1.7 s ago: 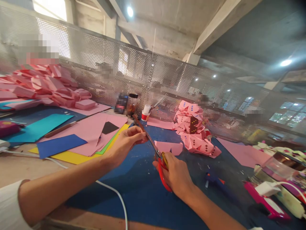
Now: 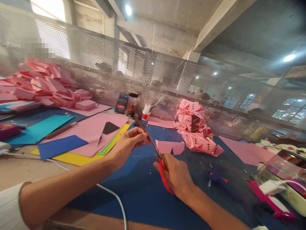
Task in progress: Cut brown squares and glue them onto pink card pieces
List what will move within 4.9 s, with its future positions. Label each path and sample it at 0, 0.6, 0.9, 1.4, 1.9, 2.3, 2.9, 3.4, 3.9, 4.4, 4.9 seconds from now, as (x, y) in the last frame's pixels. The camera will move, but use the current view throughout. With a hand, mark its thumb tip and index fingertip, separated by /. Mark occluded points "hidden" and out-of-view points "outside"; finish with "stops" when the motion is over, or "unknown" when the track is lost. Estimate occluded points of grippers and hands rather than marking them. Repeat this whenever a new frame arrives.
red and yellow scissors: (160, 158) (165, 152) (168, 148) (170, 146) (178, 140) (177, 140) (177, 141) (181, 141) (177, 141) (175, 144) (171, 146)
brown paper strip: (142, 127) (146, 134) (153, 143) (156, 147) (162, 148) (162, 150) (162, 144) (164, 147) (163, 149) (162, 152) (161, 154)
left hand: (149, 135)/(147, 137) (154, 142)/(151, 145) (161, 153)/(156, 156) (153, 143)/(151, 147) (156, 148)/(153, 151) (156, 151)/(154, 155) (155, 146)/(152, 152) (157, 148)/(154, 153) (157, 150)/(156, 152) (160, 154)/(157, 157) (160, 155)/(158, 158)
right hand: (156, 163)/(163, 164) (157, 158)/(163, 163) (160, 156)/(162, 158) (164, 152)/(165, 156) (170, 146)/(172, 154) (170, 146)/(172, 155) (170, 147)/(170, 152) (172, 145)/(171, 153) (170, 146)/(171, 151) (168, 150)/(170, 154) (165, 153)/(165, 156)

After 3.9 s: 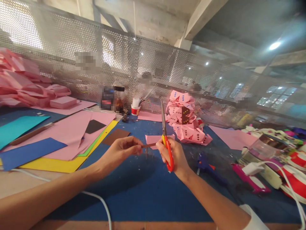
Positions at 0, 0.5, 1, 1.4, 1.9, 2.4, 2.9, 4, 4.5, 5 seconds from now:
red and yellow scissors: (165, 135) (163, 139) (158, 141) (159, 140) (158, 144) (155, 148) (156, 144) (154, 148) (151, 151) (152, 151)
brown paper strip: (150, 145) (149, 148) (148, 150) (147, 147) (145, 145) (141, 141) (139, 138) (143, 139) stops
left hand: (143, 147)/(143, 148) (146, 151)/(144, 154) (146, 152)/(145, 155) (146, 148)/(144, 152) (142, 146)/(141, 150) (140, 140)/(139, 145) (140, 138)/(139, 142) (141, 131)/(139, 134) stops
right hand: (156, 141)/(159, 146) (154, 145)/(158, 149) (152, 149)/(153, 152) (153, 147)/(154, 152) (153, 149)/(153, 153) (151, 159)/(150, 156) (152, 153)/(151, 154) (147, 153)/(155, 158) (145, 155)/(153, 160) (145, 156)/(152, 161)

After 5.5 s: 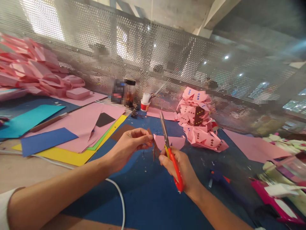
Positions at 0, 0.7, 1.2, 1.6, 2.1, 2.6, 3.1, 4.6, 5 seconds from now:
red and yellow scissors: (168, 148) (167, 149) (164, 152) (161, 156) stops
left hand: (154, 136)/(150, 140) (152, 136)/(151, 139) (150, 131)/(148, 134) stops
right hand: (159, 157)/(162, 160) (159, 156)/(162, 161) (157, 156)/(165, 164) (152, 161)/(163, 169) (154, 161)/(163, 167) (154, 160)/(164, 166) (156, 160)/(165, 161) stops

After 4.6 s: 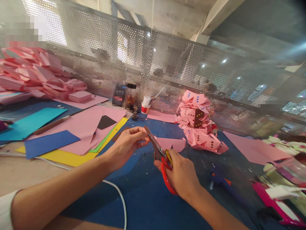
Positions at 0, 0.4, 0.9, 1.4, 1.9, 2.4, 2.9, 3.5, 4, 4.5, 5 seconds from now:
red and yellow scissors: (164, 157) (163, 157) (163, 158) (163, 158) (163, 156) (168, 148) (168, 148) (173, 145) (186, 139) (183, 140) (172, 146)
brown paper strip: (153, 142) (153, 143) (153, 143) (153, 144) (153, 142) (153, 142) (155, 146) (164, 140) (177, 131) (175, 132) (164, 141)
notched pink card piece: (171, 144) (171, 144) (171, 144) (171, 144) (171, 144) (171, 144) (171, 144) (171, 144) (166, 146) (167, 136) (167, 136)
left hand: (150, 133)/(146, 137) (150, 134)/(147, 137) (150, 134)/(147, 138) (151, 134)/(148, 138) (151, 135)/(149, 138) (152, 136)/(148, 139) (154, 140)/(152, 142) (156, 141)/(156, 141) (163, 140)/(164, 140) (164, 129)/(163, 129) (166, 138)/(165, 142)
right hand: (157, 162)/(166, 160) (157, 163)/(165, 162) (157, 162)/(165, 162) (157, 162)/(165, 163) (157, 161)/(164, 165) (159, 158)/(163, 161) (159, 157)/(164, 158) (165, 151)/(168, 156) (177, 142)/(176, 146) (175, 142)/(175, 149) (162, 152)/(165, 155)

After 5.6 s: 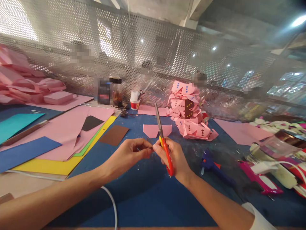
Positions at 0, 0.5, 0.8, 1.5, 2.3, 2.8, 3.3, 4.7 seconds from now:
red and yellow scissors: (162, 137) (160, 138) (161, 143) (162, 154) (162, 156) (162, 156) (162, 156) (162, 153)
brown paper strip: (152, 148) (150, 144) (142, 139) (137, 134) stops
left hand: (155, 151)/(156, 152) (152, 146)/(150, 150) (144, 139)/(142, 145) (138, 134)/(138, 138) (140, 137)/(138, 142) (140, 137)/(138, 142) (140, 138)/(138, 142) (139, 134)/(138, 138)
right hand: (154, 144)/(157, 150) (153, 146)/(157, 150) (156, 150)/(165, 152) (156, 161)/(166, 160) (157, 161)/(165, 163) (157, 161)/(166, 163) (158, 160)/(165, 163) (155, 160)/(164, 157)

